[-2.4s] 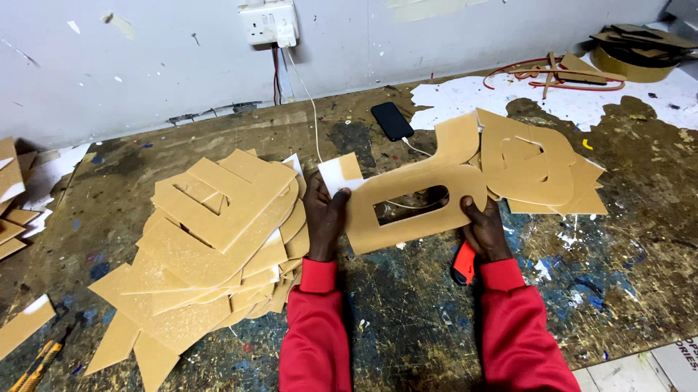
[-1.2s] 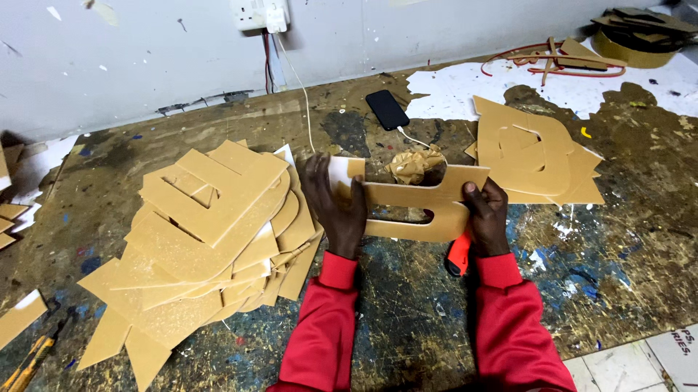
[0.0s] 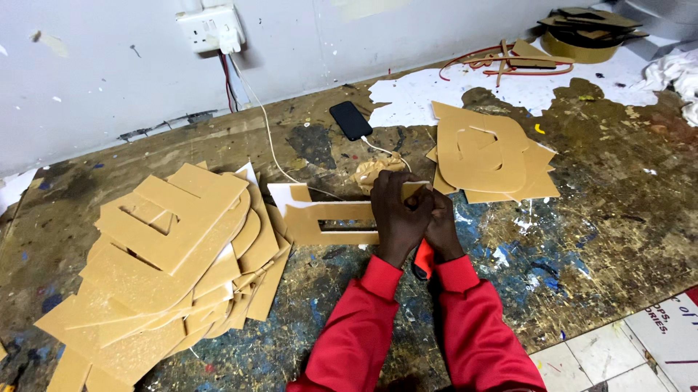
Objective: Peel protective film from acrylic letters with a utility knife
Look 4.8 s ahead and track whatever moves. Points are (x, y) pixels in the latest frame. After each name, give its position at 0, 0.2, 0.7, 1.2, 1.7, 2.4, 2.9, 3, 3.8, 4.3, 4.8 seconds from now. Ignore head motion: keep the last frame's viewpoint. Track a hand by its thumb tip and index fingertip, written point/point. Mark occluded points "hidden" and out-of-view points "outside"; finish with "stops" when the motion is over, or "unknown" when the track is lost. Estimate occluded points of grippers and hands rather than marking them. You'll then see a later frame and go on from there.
orange utility knife: (423, 258) (423, 258) (423, 258) (423, 258) (423, 258) (423, 258) (423, 258) (425, 246) (439, 202) (443, 201) (447, 205)
right hand: (421, 191)/(413, 203) (419, 193)/(412, 203) (420, 197)/(413, 202) (416, 196)/(412, 201) (414, 198)/(412, 202) (411, 201)/(411, 203) (418, 222)/(431, 205) (412, 249)/(428, 220) (449, 191)/(444, 177) (435, 203)/(435, 182) (440, 199)/(436, 189)

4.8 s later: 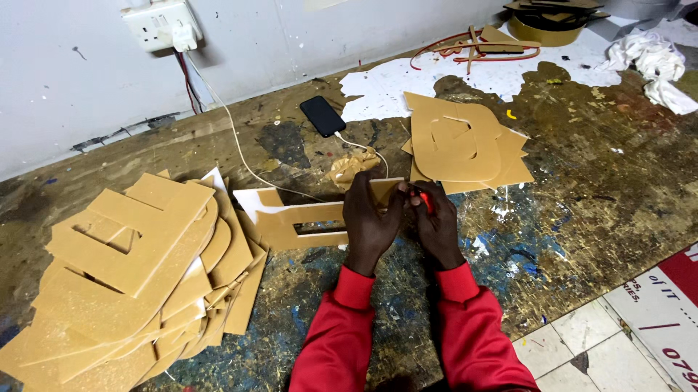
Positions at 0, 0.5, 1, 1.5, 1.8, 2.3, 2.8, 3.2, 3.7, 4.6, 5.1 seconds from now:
acrylic letter R: (321, 215) (322, 213) (323, 213) (322, 213) (321, 214) (322, 209) (321, 209) (322, 209) (322, 209) (319, 200) (317, 203)
orange utility knife: (423, 200) (428, 197) (428, 198) hidden hidden hidden hidden hidden hidden (394, 199) (414, 251)
left hand: (402, 182)/(382, 170) (405, 184)/(384, 182) (405, 183)/(383, 181) (404, 183)/(383, 182) (403, 183)/(382, 182) (399, 180)/(379, 173) (401, 179)/(380, 171) (398, 177)/(379, 173) (398, 177)/(380, 172) (385, 181)/(357, 156) (388, 188)/(359, 159)
right hand: (417, 194)/(412, 184) (418, 183)/(409, 183) (419, 184)/(409, 184) (416, 184)/(409, 186) (417, 183)/(408, 187) (408, 178)/(402, 181) (412, 177)/(406, 180) (411, 176)/(404, 179) (409, 177)/(404, 180) (393, 196)/(396, 199) (397, 170)/(398, 163)

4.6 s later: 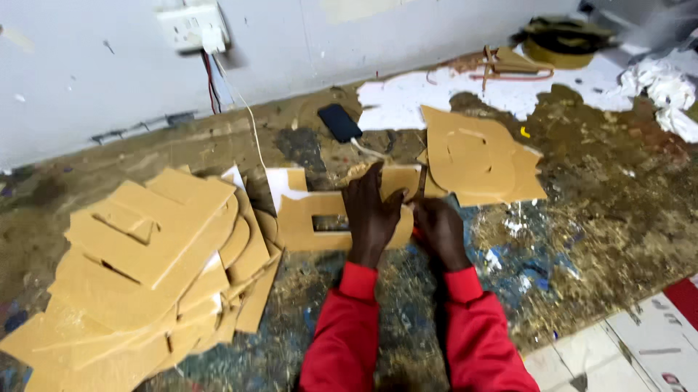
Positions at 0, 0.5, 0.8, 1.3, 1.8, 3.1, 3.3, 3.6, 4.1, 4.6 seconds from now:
acrylic letter R: (340, 205) (339, 207) (337, 205) (338, 204) (338, 204) (350, 212) (351, 215) (355, 218) (324, 229) (355, 238)
orange utility knife: (419, 207) (438, 258) stops
peeled piece of brown protective film: hidden hidden hidden (404, 177) (404, 181) (406, 210) (403, 215) (405, 211) (362, 219) (339, 225)
left hand: (407, 189)/(380, 164) (410, 196)/(382, 166) (404, 196)/(383, 164) (405, 196)/(381, 172) (405, 196)/(381, 179) (408, 220)/(401, 200) (417, 218)/(403, 205) (417, 220)/(398, 201) (362, 222)/(353, 209) (330, 219)/(325, 211)
right hand: (412, 205)/(413, 208) (421, 179)/(423, 173) (417, 173)/(416, 175) (416, 182)/(411, 186) (416, 187)/(412, 190) (425, 189)/(419, 182) (446, 188)/(443, 186) (425, 196)/(419, 190) (391, 224)/(389, 209) (400, 249)/(400, 221)

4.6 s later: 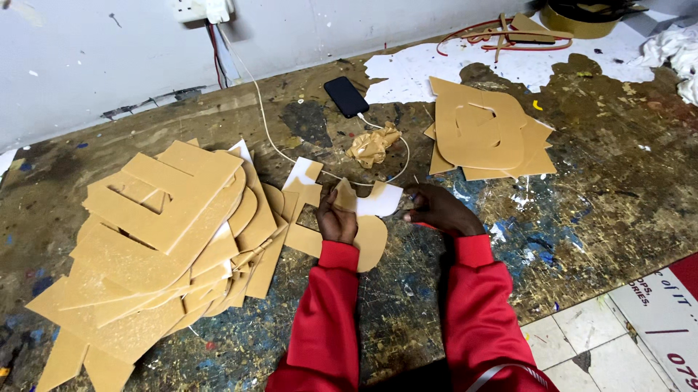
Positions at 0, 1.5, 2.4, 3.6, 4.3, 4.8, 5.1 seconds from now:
acrylic letter R: (360, 209) (365, 191) (373, 175) (369, 178) (370, 176) stops
peeled piece of brown protective film: (345, 196) (324, 186) (340, 176) (332, 189) (327, 189) (323, 197) (315, 205)
left hand: (336, 190)/(330, 182) (304, 186)/(307, 178) (367, 179)/(332, 169) (341, 182)/(332, 182) (327, 191)/(316, 183) (319, 200)/(310, 186) (306, 206)/(297, 179)
right hand: (404, 219)/(404, 192) (402, 180)/(418, 159) (432, 165)/(446, 139) (375, 191)/(371, 165) (378, 190)/(374, 165) (381, 189)/(378, 164) (384, 190)/(382, 163)

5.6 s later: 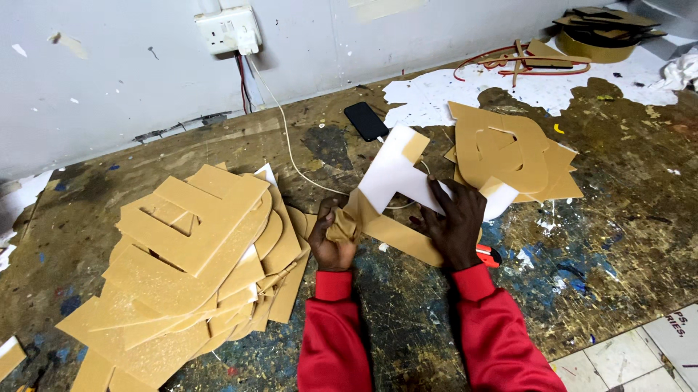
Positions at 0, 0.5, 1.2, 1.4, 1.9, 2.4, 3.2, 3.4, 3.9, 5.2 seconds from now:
acrylic letter R: (414, 189) (424, 195) (430, 194) (429, 188) (409, 201) (408, 202) (429, 190) (432, 189) (434, 184) (426, 192)
peeled piece of brown protective film: (342, 224) (349, 214) (368, 206) (372, 201) (351, 204) (343, 209) (365, 197) (370, 196) (367, 194) (352, 208)
left hand: (331, 218)/(333, 203) (365, 204)/(350, 199) (377, 205)/(374, 203) (371, 206)/(374, 203) (333, 201)/(342, 197) (359, 198)/(351, 196) (371, 204)/(354, 186) (377, 204)/(358, 185) (378, 207)/(364, 200) (349, 202)/(329, 194)
right hand: (424, 207)/(430, 179) (431, 204)/(445, 182) (426, 208)/(447, 202) (419, 206)/(437, 199) (401, 216)/(421, 210) (401, 218)/(418, 213) (418, 206)/(433, 198) (421, 202)/(436, 193) (420, 199)/(438, 194) (413, 211)/(427, 206)

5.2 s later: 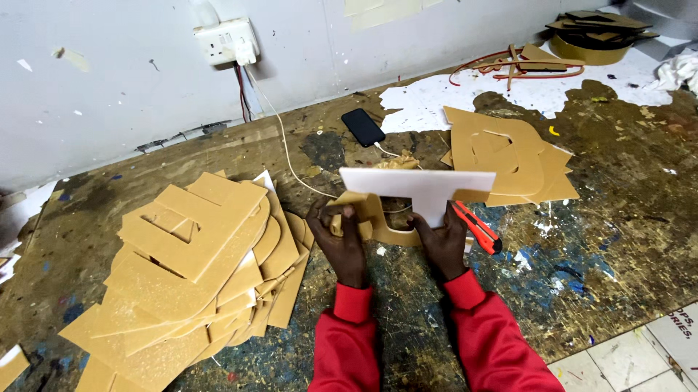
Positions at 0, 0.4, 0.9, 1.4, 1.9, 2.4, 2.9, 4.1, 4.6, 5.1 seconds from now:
acrylic letter R: (422, 196) (418, 200) (427, 192) (432, 187) (406, 206) (406, 207) (401, 205) (405, 191) (409, 192) (411, 191)
peeled piece of brown protective film: (349, 212) (344, 224) (372, 227) (366, 230) (354, 233) (353, 235) (348, 232) (355, 214) (351, 207) (354, 204)
left hand: (345, 207)/(325, 199) (353, 207)/(346, 219) (384, 227)/(387, 215) (381, 214)/(379, 217) (357, 210)/(358, 205) (355, 213)/(356, 208) (348, 212)/(353, 210) (358, 201)/(360, 196) (352, 195)/(357, 192) (353, 201)/(359, 202)
right hand: (410, 214)/(424, 209) (409, 217)/(424, 208) (412, 209)/(430, 204) (413, 207)/(427, 200) (397, 219)/(422, 224) (399, 222)/(425, 231) (395, 221)/(419, 228) (394, 209)/(414, 209) (398, 212)/(414, 210) (399, 211)/(416, 209)

